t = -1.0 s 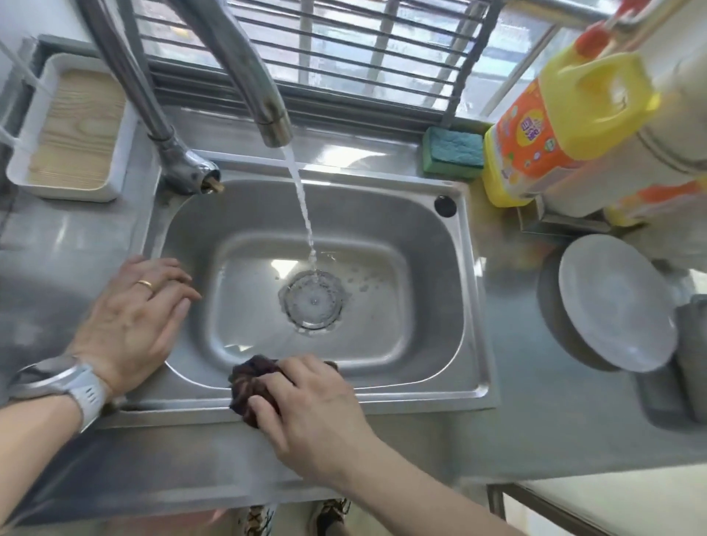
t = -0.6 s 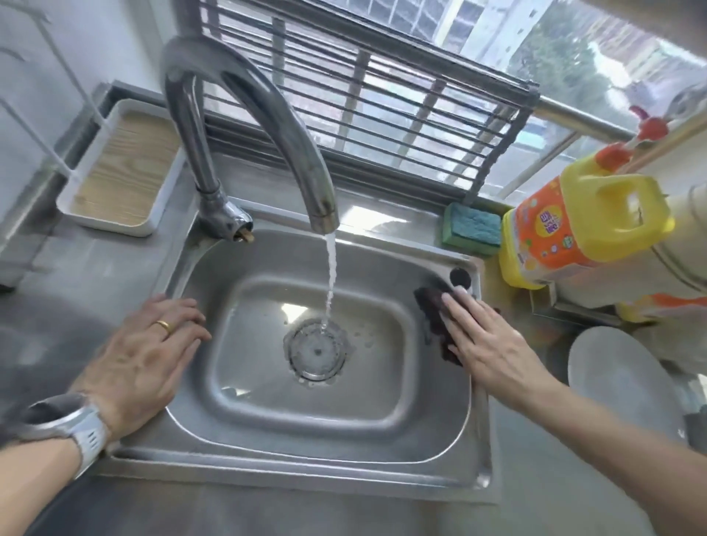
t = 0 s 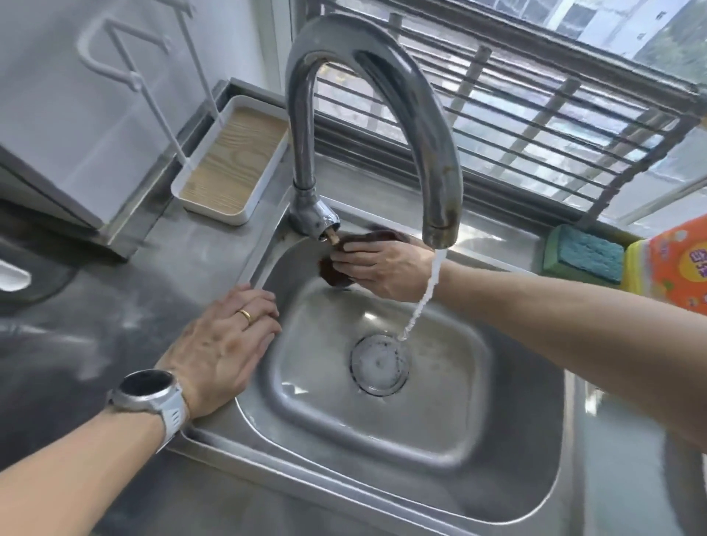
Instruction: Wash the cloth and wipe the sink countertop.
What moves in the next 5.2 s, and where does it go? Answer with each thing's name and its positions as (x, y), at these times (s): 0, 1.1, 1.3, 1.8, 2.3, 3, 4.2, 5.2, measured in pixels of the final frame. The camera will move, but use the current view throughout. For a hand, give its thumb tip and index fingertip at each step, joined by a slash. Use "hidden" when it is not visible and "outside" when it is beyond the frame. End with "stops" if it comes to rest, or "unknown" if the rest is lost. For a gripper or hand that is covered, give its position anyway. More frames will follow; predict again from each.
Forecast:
dark brown cloth: (345, 261) (387, 309) (419, 384) (275, 370) (449, 335) (312, 294) (411, 312) hidden
left hand: (271, 332)/(275, 335) (267, 328)/(275, 330) (265, 326)/(275, 329) (259, 329)/(273, 330) (259, 331)/(276, 330) (265, 326)/(277, 329) (404, 284)/(421, 277) (382, 304)/(400, 326)
right hand: (370, 286)/(345, 259) (406, 337)/(395, 308) (454, 424)/(426, 395) (273, 386)/(270, 353) (486, 371)/(489, 373) (328, 329)/(328, 325) (408, 285)/(386, 285) (379, 328)/(374, 334)

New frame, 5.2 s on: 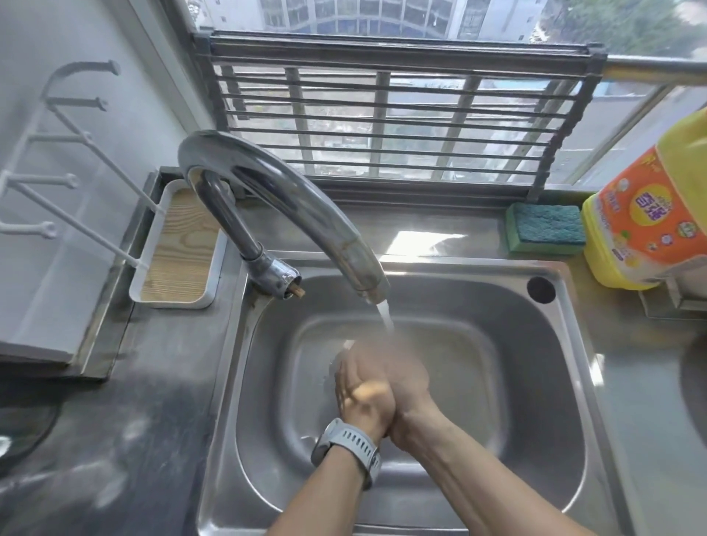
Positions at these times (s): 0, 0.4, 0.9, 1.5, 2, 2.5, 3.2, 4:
dark brown cloth: hidden hidden (448, 422) (534, 352) (582, 422) (583, 394) (225, 181) (251, 235)
left hand: (365, 340)/(387, 357) (371, 348)/(394, 365) (442, 417)/(411, 382) (432, 370)/(404, 373) unknown
right hand: (371, 360)/(366, 372) (379, 361)/(377, 379) (483, 424)/(478, 367) outside unknown

